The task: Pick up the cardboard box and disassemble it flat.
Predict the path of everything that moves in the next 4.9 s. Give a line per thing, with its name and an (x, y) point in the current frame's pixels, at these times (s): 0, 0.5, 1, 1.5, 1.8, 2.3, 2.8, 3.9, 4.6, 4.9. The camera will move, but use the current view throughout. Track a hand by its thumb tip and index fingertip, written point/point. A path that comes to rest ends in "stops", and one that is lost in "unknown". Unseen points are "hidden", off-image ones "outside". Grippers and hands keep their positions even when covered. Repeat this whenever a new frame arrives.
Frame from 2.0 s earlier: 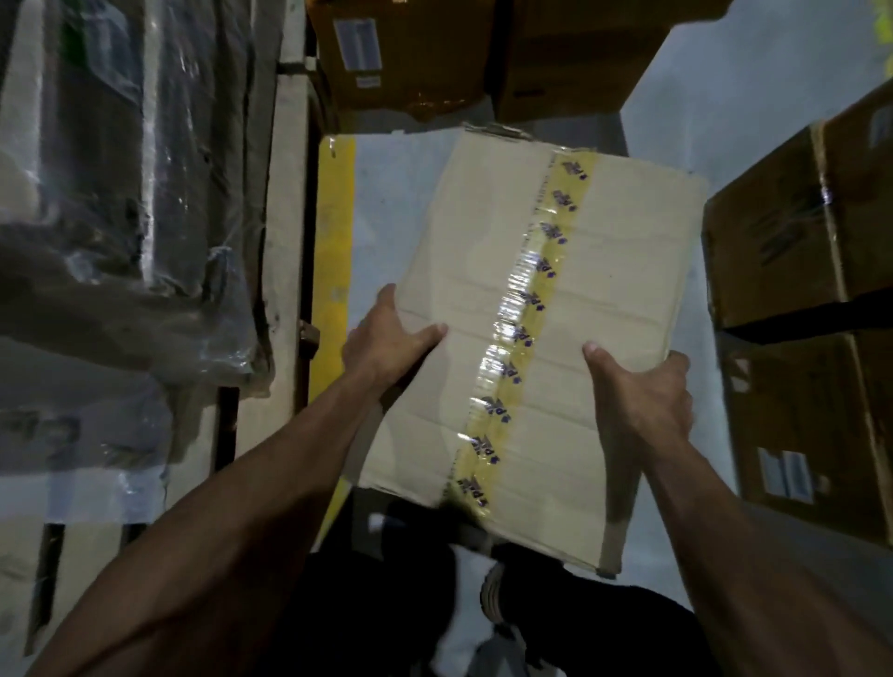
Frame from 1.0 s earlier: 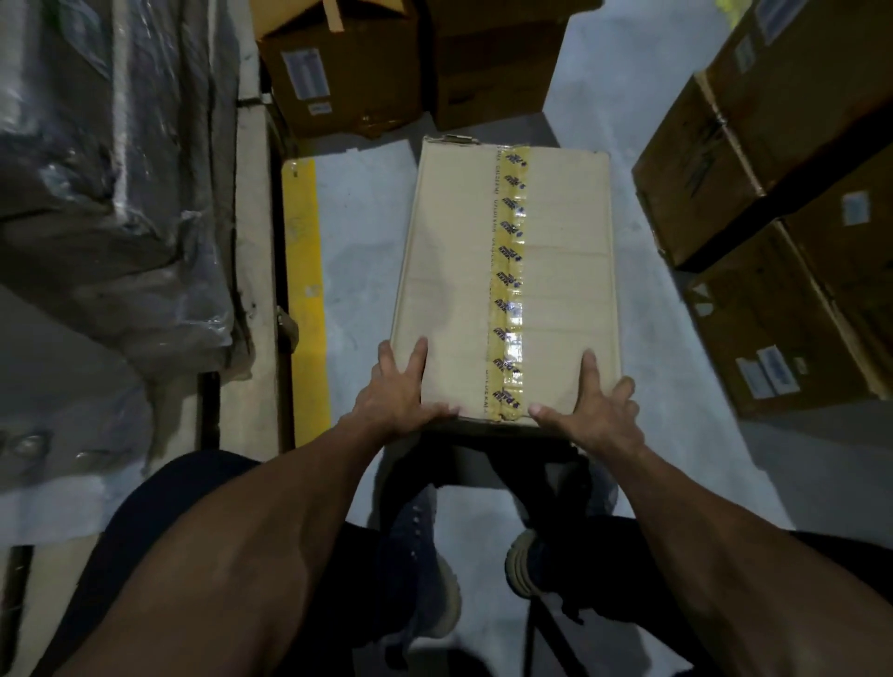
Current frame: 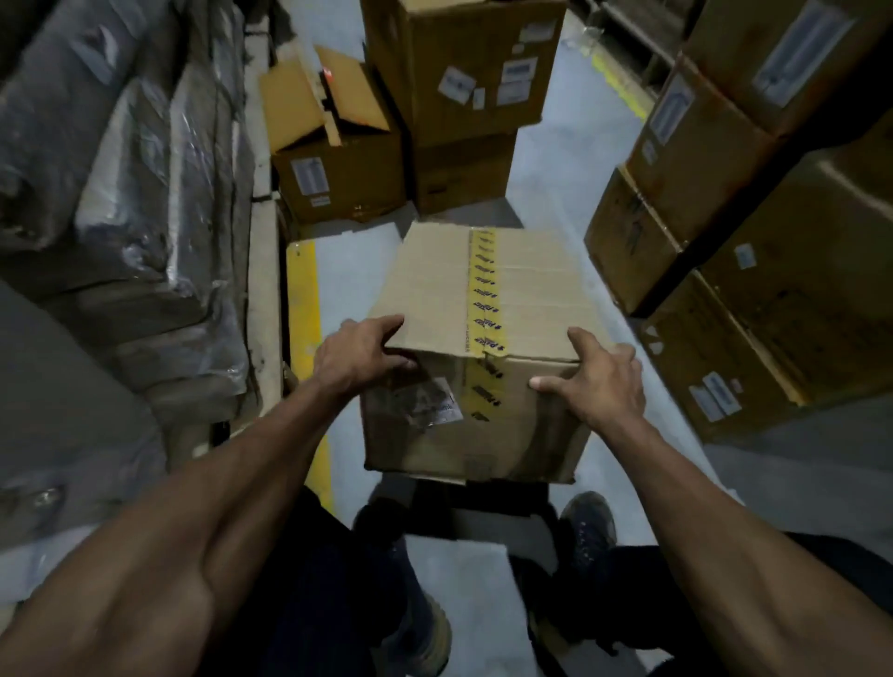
pale cardboard box with yellow printed tape: (481, 349) (478, 371) (486, 346) (486, 340) (479, 416) (510, 359) (511, 350) (474, 347) (483, 344) (463, 343)
left hand: (424, 364)/(398, 319) (414, 332)/(386, 244) (410, 404)/(412, 313) (404, 351)/(393, 280) (400, 267)/(353, 223) (441, 355)/(383, 335) (439, 353)/(405, 353) (467, 397)/(464, 358) (468, 368)/(441, 353) (378, 356)/(378, 340)
right hand: (531, 375)/(572, 329) (567, 276)/(610, 247) (548, 401)/(608, 309) (562, 363)/(624, 296) (577, 292)/(645, 235) (568, 393)/(627, 373) (553, 395)/(604, 381) (510, 400)/(553, 366) (518, 412)/(554, 362) (518, 411)/(554, 360)

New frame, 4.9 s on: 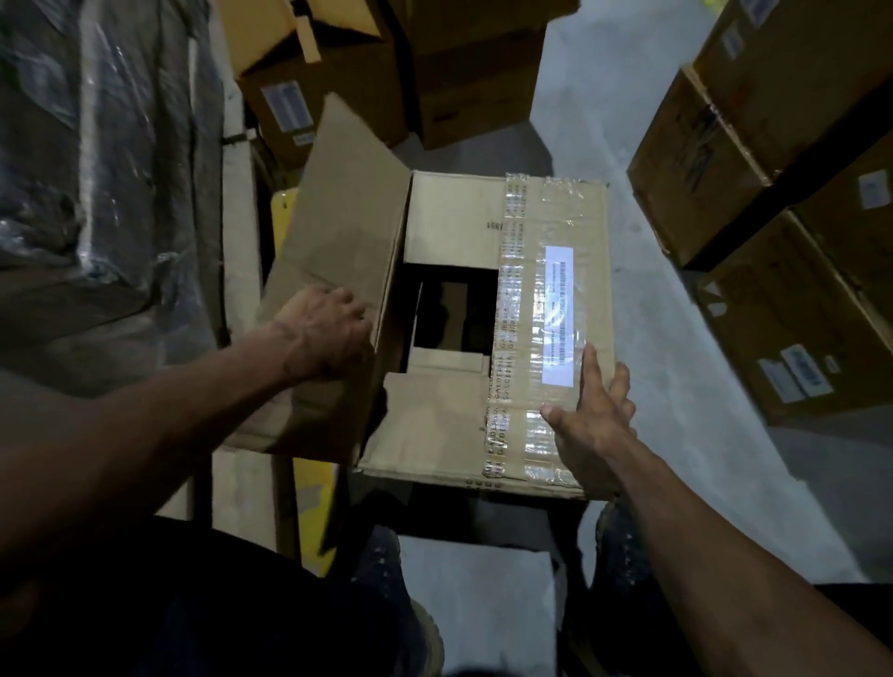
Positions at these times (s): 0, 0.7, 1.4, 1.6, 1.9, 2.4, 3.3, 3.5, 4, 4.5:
pale cardboard box with yellow printed tape: (477, 328) (460, 336) (450, 334) (461, 339) (468, 338) (465, 317) (459, 353) (456, 344) (464, 391) (476, 396)
left hand: (369, 349)/(369, 326) (356, 389)/(343, 390) (356, 382)/(347, 396) (358, 381)/(345, 393) (359, 372)/(347, 389) (462, 353)/(447, 343) (499, 510)/(470, 482) (487, 492)/(476, 472) (478, 568)/(464, 541) (470, 317)/(461, 336)
right hand: (547, 410)/(593, 345) (503, 386)/(532, 327) (513, 359)/(535, 355) (580, 317)/(599, 324) (568, 342)/(600, 344) (576, 343)/(582, 357) (579, 411)/(593, 395) (580, 415)/(589, 396) (586, 490)/(598, 471) (585, 357)/(601, 347)

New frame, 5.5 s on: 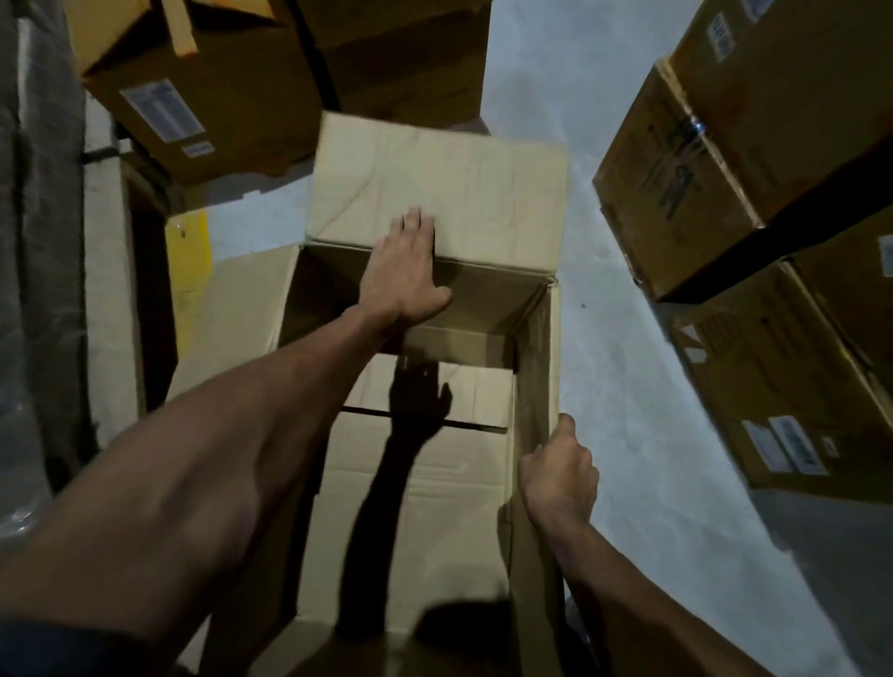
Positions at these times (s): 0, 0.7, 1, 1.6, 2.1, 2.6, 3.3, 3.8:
pale cardboard box with yellow printed tape: (412, 440) (410, 456) (399, 465) (409, 482) (397, 485) (410, 640) (363, 481) (376, 484)
left hand: (447, 283)/(424, 209) (427, 290)/(423, 235) (292, 391)/(257, 338) (263, 464)/(257, 461) (189, 460)/(179, 468) (121, 589)/(92, 533) (517, 643)/(495, 556) (500, 648)/(473, 601)
right hand: (543, 449)/(559, 419) (548, 451)/(564, 421) (551, 451)/(564, 427) (560, 522)/(572, 499) (627, 500)/(625, 465) outside/(733, 646) (709, 606)/(702, 571) (695, 568)/(695, 548)

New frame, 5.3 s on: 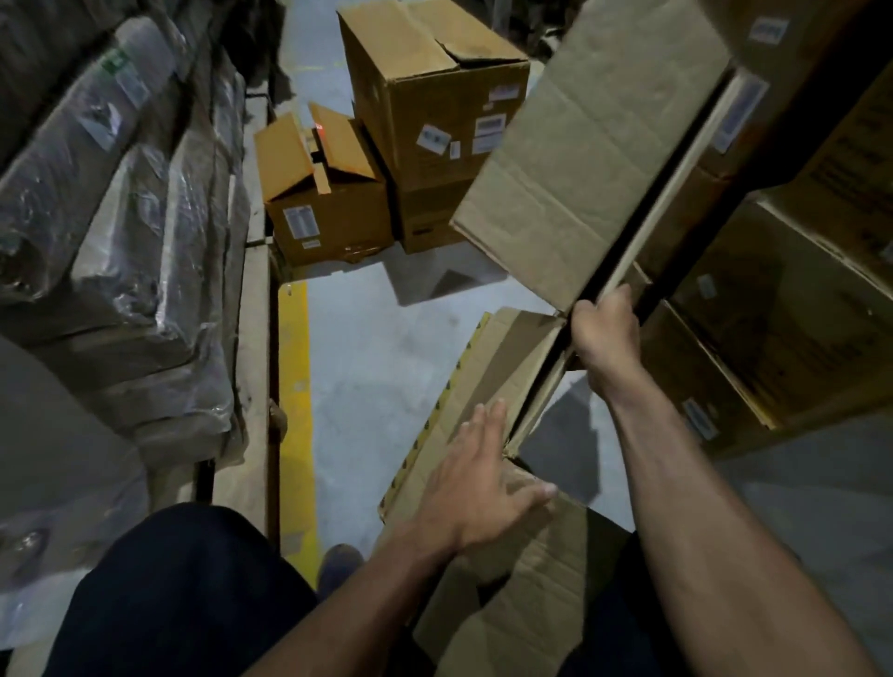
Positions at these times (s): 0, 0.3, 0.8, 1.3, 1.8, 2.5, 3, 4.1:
pale cardboard box with yellow printed tape: (544, 335) (523, 320) (444, 314) (427, 279) (474, 354) (462, 366) (452, 208) (474, 109)
left hand: (552, 479)/(497, 392) (513, 444)/(466, 386) (427, 327)/(414, 331) (387, 253)/(384, 250) (368, 321)/(384, 328) (381, 377)/(374, 405) (281, 262)/(304, 246) outside/(98, 252)
right hand: (589, 306)/(610, 292) (567, 303)/(585, 283) (482, 340)/(500, 326) (567, 394)/(574, 433) (608, 400)/(604, 397) (541, 389)/(540, 377) (531, 248)/(537, 247) (619, 135)/(605, 147)

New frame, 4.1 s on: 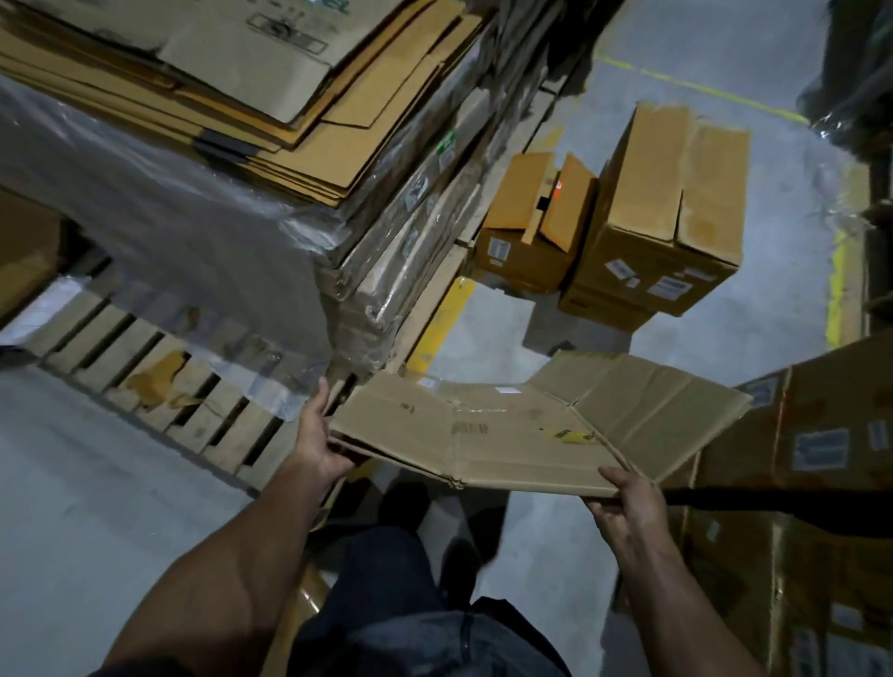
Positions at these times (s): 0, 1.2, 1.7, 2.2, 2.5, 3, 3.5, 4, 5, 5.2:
pale cardboard box with yellow printed tape: (530, 426) (662, 526) (672, 422) (432, 47) outside outside outside outside outside outside
left hand: (332, 374)/(373, 398) (450, 479)/(464, 469) (422, 417)/(422, 382) (176, 38)/outside outside (182, 29)/(179, 36) (248, 108)/(214, 96) (230, 50)/(204, 46) (343, 27)/(334, 22) (427, 49)/(424, 45)
right hand: (596, 474)/(609, 460) (740, 606)/(711, 563) unknown

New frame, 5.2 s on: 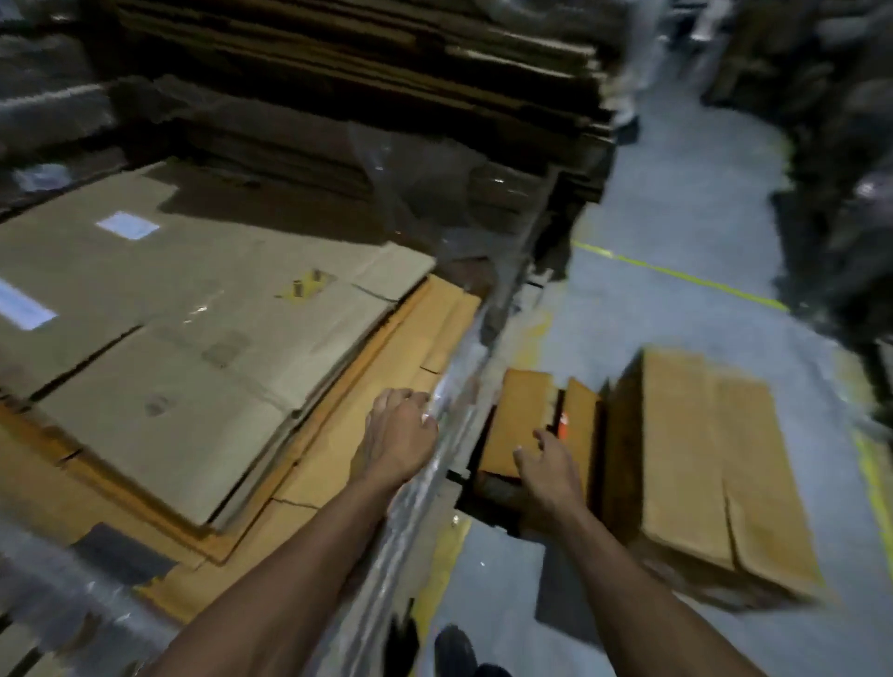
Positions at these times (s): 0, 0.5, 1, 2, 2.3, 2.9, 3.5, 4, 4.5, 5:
large orange-brown cardboard box with white labels: (712, 475) (712, 475) (766, 456) (791, 528) (788, 660) outside outside outside outside outside
left hand: (429, 413)/(424, 394) (643, 443)/(631, 422) (694, 446)/(651, 414) (708, 500)/(660, 472) (703, 593)/(635, 545) outside outside outside outside outside
right hand: (518, 444)/(534, 429) (730, 494)/(765, 496) (779, 476)/(827, 483) (805, 540)/(856, 549) (806, 661)/outside outside outside outside outside outside

